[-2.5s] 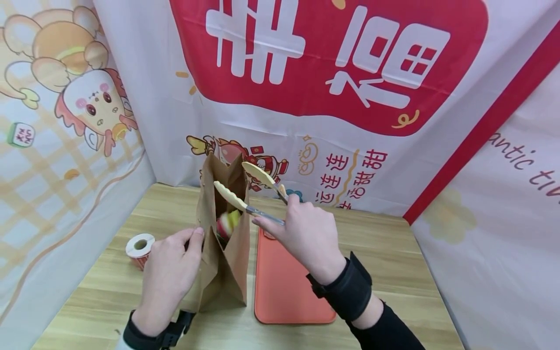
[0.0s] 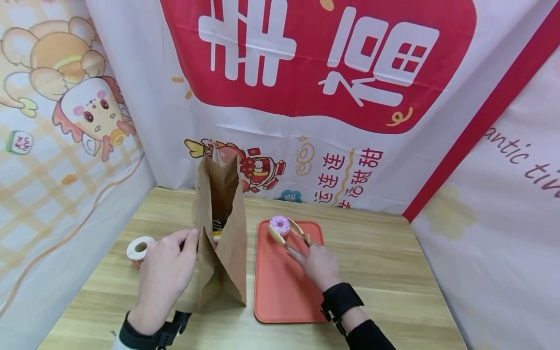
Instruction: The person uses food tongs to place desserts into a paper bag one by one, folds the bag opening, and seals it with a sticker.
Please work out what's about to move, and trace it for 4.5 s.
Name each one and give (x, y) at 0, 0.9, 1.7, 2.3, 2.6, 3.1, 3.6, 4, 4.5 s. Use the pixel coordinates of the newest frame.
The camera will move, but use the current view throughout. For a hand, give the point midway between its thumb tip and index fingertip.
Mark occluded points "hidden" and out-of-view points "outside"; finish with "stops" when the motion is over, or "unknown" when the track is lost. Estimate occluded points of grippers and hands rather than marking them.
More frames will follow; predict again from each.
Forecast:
purple sprinkled donut: (280, 226) (276, 176) (240, 151) (210, 167) (211, 172) (219, 186) (227, 219) stops
cream-tipped metal food tongs: (297, 242) (298, 204) (274, 182) (247, 195) (246, 198) (248, 201) (258, 196) (287, 209) (304, 220)
left hand: (192, 239) (184, 229) (184, 224) (177, 236) (176, 236) (178, 237) (180, 237) (183, 235) (189, 233)
right hand: (293, 255) (300, 219) (276, 195) (254, 210) (252, 212) (253, 212) (261, 210) (283, 224) (300, 234)

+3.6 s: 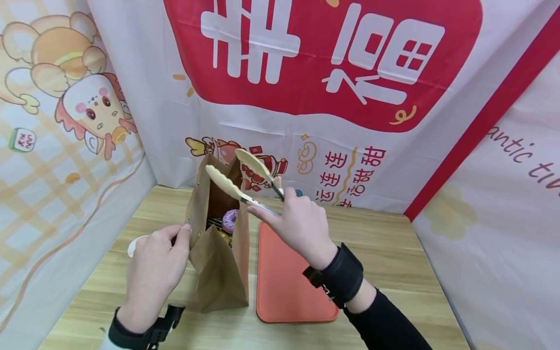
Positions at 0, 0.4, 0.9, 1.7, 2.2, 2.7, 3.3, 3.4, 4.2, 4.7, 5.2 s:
cream-tipped metal food tongs: (263, 194) (291, 207) (309, 218) (310, 257) (315, 256) (319, 256) stops
brown paper bag: (218, 244) (221, 242) (221, 242) (223, 241) (223, 241) (223, 242) (232, 244) (232, 244) (221, 238) (227, 240) (227, 248)
coral plastic tray: (293, 270) (293, 270) (293, 270) (293, 270) (301, 263) (307, 262) (311, 262) stops
left hand: (184, 236) (187, 234) (192, 231) (194, 236) (194, 236) (183, 250) (206, 246) (209, 248) (149, 182) (171, 193) (177, 220)
right hand: (266, 208) (287, 223) (304, 233) (307, 262) (314, 265) (313, 266) (237, 237) (233, 235) (243, 225) (261, 216) (265, 223)

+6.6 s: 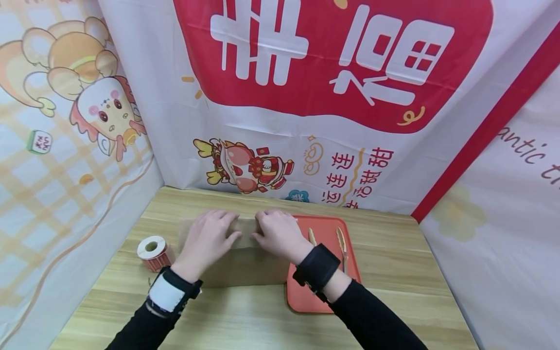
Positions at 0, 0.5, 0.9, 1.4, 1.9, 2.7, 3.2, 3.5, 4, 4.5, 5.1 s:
left hand: (235, 224) (232, 224) (207, 225) (226, 227) (234, 231) (206, 227) (233, 230) (218, 229) (227, 231) (224, 231) (204, 225)
right hand: (251, 232) (259, 230) (281, 230) (267, 233) (250, 234) (258, 234) (252, 235) (269, 234) (261, 235) (252, 234) (280, 234)

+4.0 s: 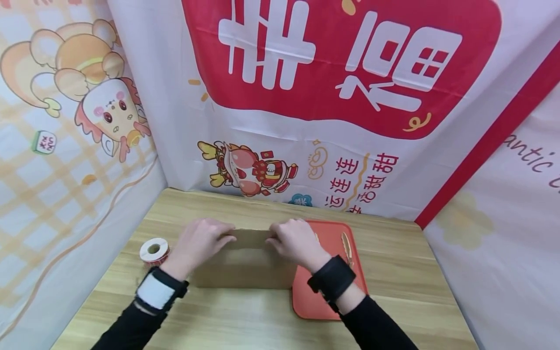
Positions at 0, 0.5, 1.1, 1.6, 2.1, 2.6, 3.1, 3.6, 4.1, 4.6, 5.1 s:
brown paper bag: (245, 259) (245, 258) (247, 256) (247, 254) (241, 255) (250, 248) stops
roll of red and white stickers: (156, 254) (156, 254) (156, 254) (156, 254) (156, 254) (154, 258) (160, 256) (163, 251) (161, 232) (159, 216) (261, 216)
left hand: (231, 234) (228, 235) (208, 228) (205, 221) (177, 227) (152, 256) (155, 257) (156, 252) (151, 240) (140, 226) (198, 238)
right hand: (266, 239) (256, 238) (285, 238) (285, 237) (281, 238) (314, 222) (333, 243) (338, 255) (339, 253) (338, 250) (333, 245)

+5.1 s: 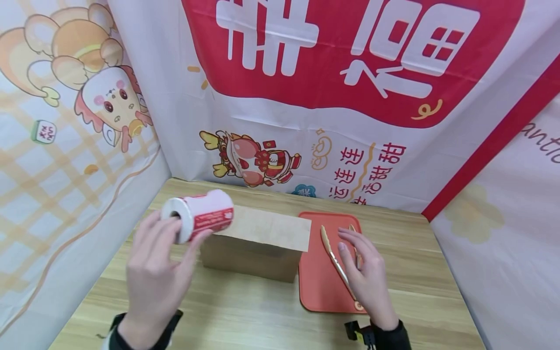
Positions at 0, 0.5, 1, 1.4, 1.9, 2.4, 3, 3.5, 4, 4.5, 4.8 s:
roll of red and white stickers: (198, 215) (269, 235) (279, 240) (279, 241) (279, 240) (278, 238) (250, 230) (184, 212) (145, 210) (162, 241) (168, 245)
red strip sticker: hidden hidden hidden hidden (294, 246) (297, 247) (321, 237) (327, 244) (321, 245) stops
left hand: (193, 229) (264, 248) (278, 252) (278, 253) (279, 251) (280, 251) (251, 239) (183, 220) (145, 216) (162, 243) (168, 248)
right hand: (334, 238) (322, 241) (286, 250) (285, 251) (286, 250) (299, 246) (328, 238) (338, 234) (337, 236) (332, 237) (331, 238)

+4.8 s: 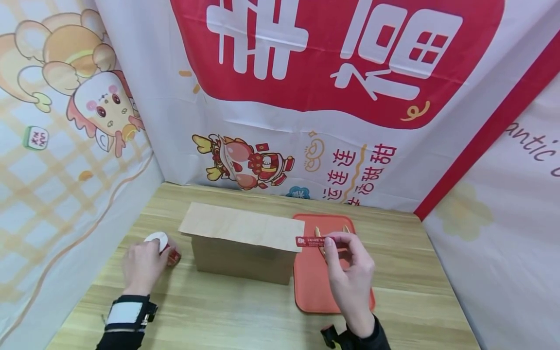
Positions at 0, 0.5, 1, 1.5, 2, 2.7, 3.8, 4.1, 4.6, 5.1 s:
red strip sticker: (313, 241) (310, 241) (292, 242) (249, 243) (247, 244) (248, 244) (249, 241) (250, 240) stops
left hand: (162, 252) (171, 253) (151, 224) (243, 251) (243, 250) (245, 245) (244, 249) (243, 251) (242, 256) (242, 256)
right hand: (322, 237) (317, 238) (298, 236) (246, 239) (246, 230) (249, 223) stops

